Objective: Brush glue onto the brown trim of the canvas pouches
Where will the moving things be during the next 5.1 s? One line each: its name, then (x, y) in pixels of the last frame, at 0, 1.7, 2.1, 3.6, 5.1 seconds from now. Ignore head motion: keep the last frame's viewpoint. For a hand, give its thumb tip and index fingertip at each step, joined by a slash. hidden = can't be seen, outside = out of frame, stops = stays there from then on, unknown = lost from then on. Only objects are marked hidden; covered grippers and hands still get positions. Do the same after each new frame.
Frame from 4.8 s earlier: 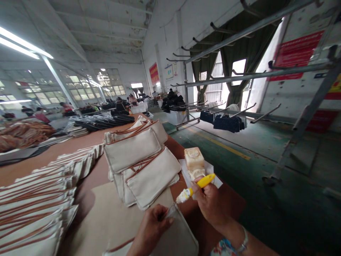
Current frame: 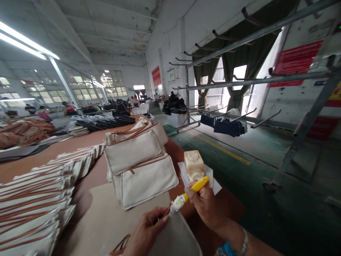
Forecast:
yellow-handled glue brush: (189, 194) (244, 175) (227, 187) (222, 199) (224, 201)
canvas pouch with brown trim: (168, 240) (153, 219) (145, 242) (153, 244) (151, 247)
left hand: (171, 217)/(174, 218) (114, 219)/(117, 217) unknown
right hand: (189, 186)/(189, 192) (247, 163)/(249, 171) (228, 178)/(231, 186) (222, 188)/(225, 195) (225, 187)/(226, 196)

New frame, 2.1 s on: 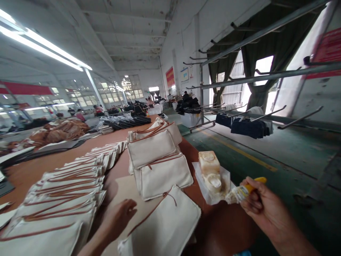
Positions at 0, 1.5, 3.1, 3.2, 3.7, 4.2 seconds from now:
yellow-handled glue brush: (246, 189) (240, 201) (243, 203) (247, 202) (245, 205) hidden
canvas pouch with brown trim: (164, 228) (171, 231) (169, 235) (169, 238) (175, 235) (181, 232)
right hand: (247, 180)/(251, 188) (241, 189)/(243, 197) (244, 189)/(245, 198) (247, 190)/(248, 197) (248, 192)/(250, 201) unknown

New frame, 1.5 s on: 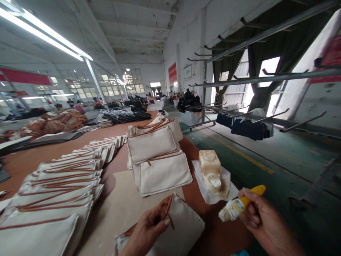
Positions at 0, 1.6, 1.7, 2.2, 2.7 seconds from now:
yellow-handled glue brush: (242, 203) (246, 205) (249, 204) (249, 207) hidden
canvas pouch with brown trim: (169, 230) (166, 232) (166, 235) (173, 233) (178, 230)
left hand: (169, 218)/(164, 225) (172, 224)/(177, 229) (170, 234)/(175, 241) (182, 207)/(181, 207) (187, 207)/(187, 211)
right hand: (245, 191)/(246, 199) (248, 191)/(248, 200) (251, 192)/(251, 199) (253, 194)/(253, 204) unknown

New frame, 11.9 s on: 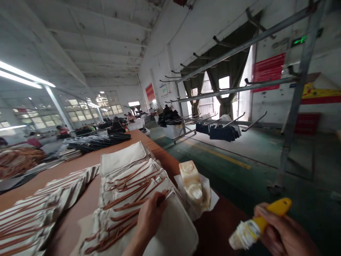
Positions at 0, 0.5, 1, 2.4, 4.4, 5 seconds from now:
yellow-handled glue brush: (260, 224) (209, 186) (203, 187) (198, 203) (239, 198) (244, 209)
canvas pouch with brown trim: (163, 231) (169, 234) (167, 235) outside outside outside
left hand: (166, 201)/(165, 202) (170, 209)/(169, 211) (171, 209)/(170, 214) (182, 237)/(186, 233) outside outside
right hand: (259, 206)/(260, 217) (208, 183)/(207, 186) (202, 188)/(200, 190) (195, 197)/(197, 203) (237, 189)/(248, 199) (242, 198)/(247, 206)

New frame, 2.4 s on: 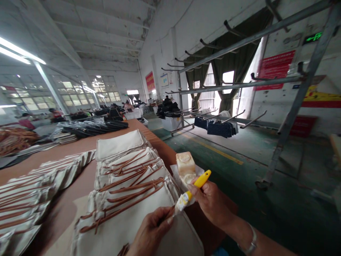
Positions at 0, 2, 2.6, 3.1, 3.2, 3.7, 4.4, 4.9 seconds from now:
yellow-handled glue brush: (193, 190) (233, 188) (237, 198) (224, 210) (217, 213) (186, 219) (188, 213) (183, 230)
canvas pouch with brown trim: (173, 240) outside outside outside outside outside outside outside
left hand: (175, 220)/(178, 216) (70, 247)/(76, 242) (137, 253)/(140, 242) (143, 251)/(146, 254) (147, 245)/(148, 244) (160, 246)/(164, 250) outside outside
right hand: (190, 184)/(192, 191) (232, 180)/(241, 189) (236, 187)/(239, 196) (224, 199)/(223, 206) (218, 202)/(218, 210) (182, 213)/(183, 218) (187, 204)/(189, 209) (184, 219)/(188, 219)

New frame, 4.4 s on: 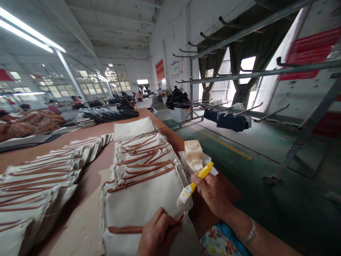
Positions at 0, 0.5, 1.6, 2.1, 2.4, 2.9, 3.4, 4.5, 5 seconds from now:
yellow-handled glue brush: (194, 184) (189, 197) hidden hidden hidden (220, 186) (234, 189) (226, 169) (203, 160)
canvas pouch with brown trim: (149, 243) outside outside outside outside (8, 204) hidden hidden hidden
canvas pouch with brown trim: (143, 201) (143, 201) (143, 201) (143, 201) (143, 201) (149, 196) (154, 198) hidden (168, 207)
left hand: (177, 224)/(177, 230) (177, 228)/(173, 225) outside (14, 250)/outside (25, 236)/(1, 231) (157, 176)/(160, 174) (161, 184)/(163, 182) unknown
right hand: (194, 177)/(195, 182) (190, 189)/(194, 190) unknown

